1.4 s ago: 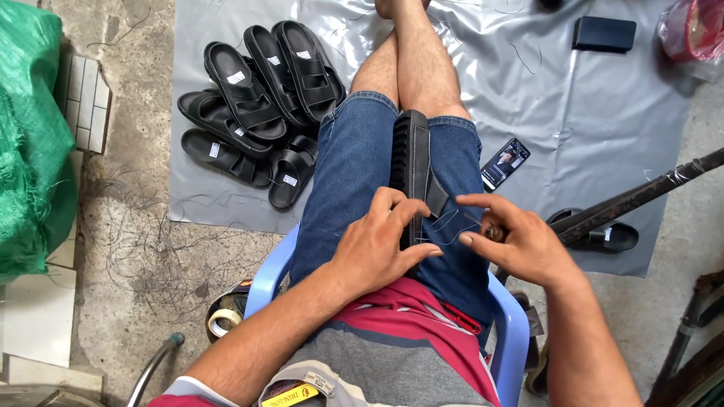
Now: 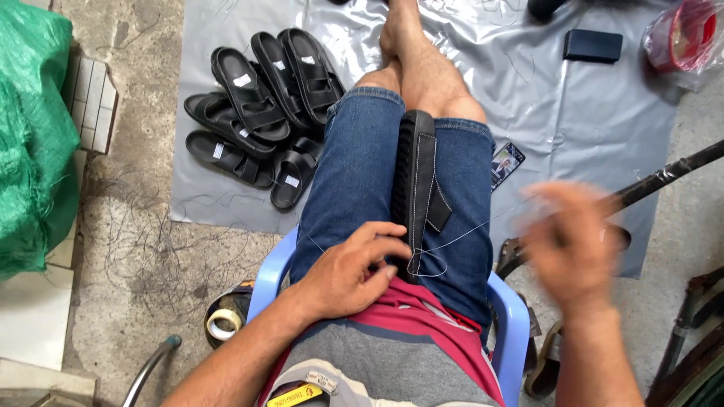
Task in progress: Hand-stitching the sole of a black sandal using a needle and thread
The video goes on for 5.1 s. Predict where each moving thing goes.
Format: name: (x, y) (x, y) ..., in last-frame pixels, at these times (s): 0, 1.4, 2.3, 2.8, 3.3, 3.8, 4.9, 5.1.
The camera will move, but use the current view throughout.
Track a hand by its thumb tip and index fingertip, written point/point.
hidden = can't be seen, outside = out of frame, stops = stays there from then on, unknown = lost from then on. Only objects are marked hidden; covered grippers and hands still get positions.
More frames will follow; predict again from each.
black sandal with white stitching: (417, 192) (411, 208) (410, 203) (410, 201) (410, 198) (404, 203) (411, 197) (410, 197)
stitching awl needle: hidden (427, 265) (421, 256) (412, 255) (402, 254) (393, 253) (399, 250) (400, 249)
thin white thread: (441, 249) hidden (382, 262) (382, 262) (379, 266) (376, 270) hidden hidden
left hand: (390, 271)/(405, 257) (378, 277)/(395, 248) (400, 279)/(395, 215) (403, 276)/(397, 213) (407, 277)/(400, 213) (360, 285)/(365, 277) (393, 274)/(401, 222) (394, 273)/(401, 222)
right hand: (533, 213)/(535, 191) (417, 270)/(410, 261) (449, 268)/(412, 254) (445, 273)/(414, 254) (428, 261)/(414, 254) (420, 265)/(402, 259) (437, 261)/(409, 247) (426, 256)/(400, 242)

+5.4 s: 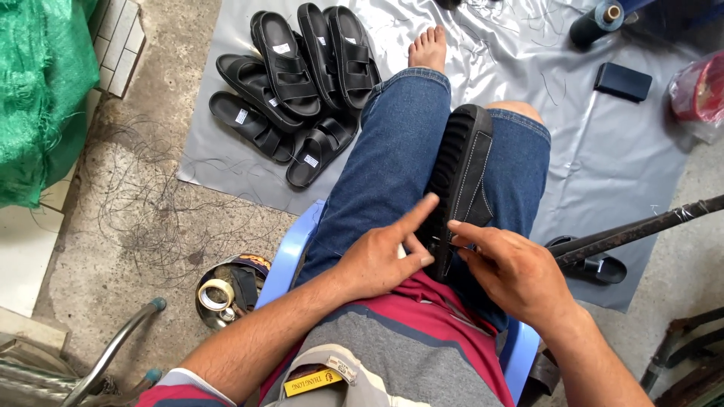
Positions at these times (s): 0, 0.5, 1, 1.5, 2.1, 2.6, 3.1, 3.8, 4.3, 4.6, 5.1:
stitching awl needle: (452, 243) (471, 252) (489, 261) (456, 252) (471, 250) (483, 248) (481, 258) (464, 243) (456, 240) (451, 238) (443, 235)
thin white thread: (436, 242) (450, 249) (465, 255) (448, 250) (469, 253) (447, 247) (431, 245) (428, 241) (426, 243) stops
left hand: (424, 261)/(433, 197) (422, 253)/(464, 212) (460, 271)/(465, 228) (442, 264)/(450, 259) (416, 257)/(432, 245) (399, 253)/(418, 259) (414, 243)/(431, 224) (445, 259)/(455, 195) (443, 258)/(450, 194) (443, 257)/(450, 190) (398, 255)/(400, 254)
right hand: (463, 253)/(448, 226) (478, 265)/(455, 236) (483, 272)/(480, 239) (466, 256)/(465, 256) (567, 242)/(567, 224) (463, 243)/(464, 236) (464, 264)/(461, 245) (490, 261)/(460, 241) (480, 264)/(454, 240) (470, 252)/(455, 240) (468, 256)/(457, 238)

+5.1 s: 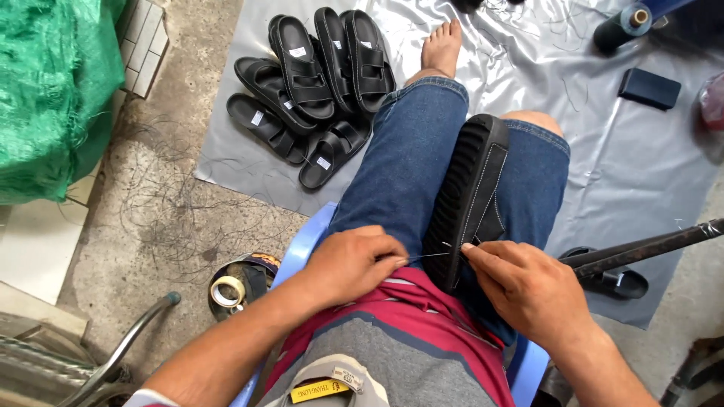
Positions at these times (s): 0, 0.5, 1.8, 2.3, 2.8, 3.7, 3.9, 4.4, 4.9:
stitching awl needle: (450, 245) (451, 245) hidden (509, 267) (499, 278) hidden hidden (488, 251) (488, 261)
thin white thread: (430, 256) (440, 251) hidden (485, 269) (465, 256) (477, 269) (478, 263) (456, 250) (447, 247)
left hand: (404, 263)/(406, 262) (427, 254)/(436, 227) (429, 257)/(470, 232) (472, 262)/(477, 255) (447, 238)/(448, 236) (445, 268)/(454, 264) (435, 265)/(447, 244) (387, 261)/(403, 275) (428, 250)/(452, 230)
right hand: (475, 267)/(464, 249) (474, 267)/(463, 250) (505, 285)/(478, 248) (518, 287)/(501, 242) (487, 300)/(489, 238) (532, 264)/(532, 270) (631, 229)/(643, 212) (471, 247)/(474, 241) (472, 257)/(472, 245)

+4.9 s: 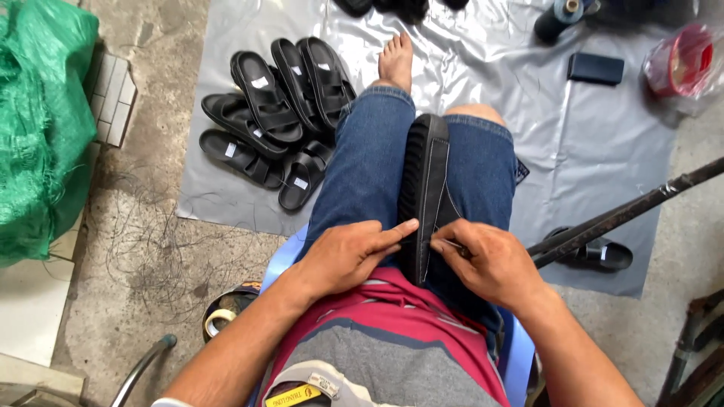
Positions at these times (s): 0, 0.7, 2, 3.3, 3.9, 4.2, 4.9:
stitching awl needle: (452, 245) (438, 234) (420, 231) (477, 241) hidden hidden (451, 233)
thin white thread: (403, 236) (402, 236) (405, 243) (448, 232) (431, 246) (427, 250) (407, 240)
left hand: (394, 243)/(414, 221) (419, 253)/(420, 193) (384, 249)/(388, 245) (433, 241)/(436, 235) (402, 261)/(410, 254) (390, 248)/(397, 240) (398, 237)/(412, 215)
right hand: (437, 244)/(436, 233) (466, 245)/(436, 233) (449, 247)/(434, 238) (463, 264)/(459, 221) (576, 191)/(596, 200) (452, 241)/(445, 231) (434, 229)/(435, 222)

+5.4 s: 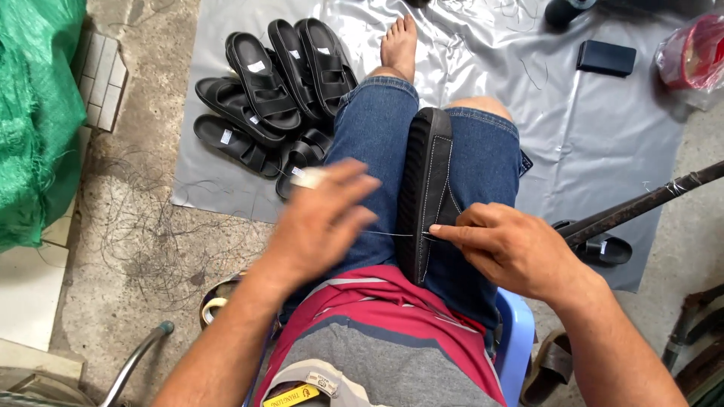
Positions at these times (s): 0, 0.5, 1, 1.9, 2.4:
stitching awl needle: (433, 235) (437, 234) (429, 232) (415, 229) hidden
left hand: (364, 213)/(372, 180) (417, 250)/(420, 186) (417, 252)/(418, 185) (377, 239)/(384, 231) (400, 238)/(409, 226)

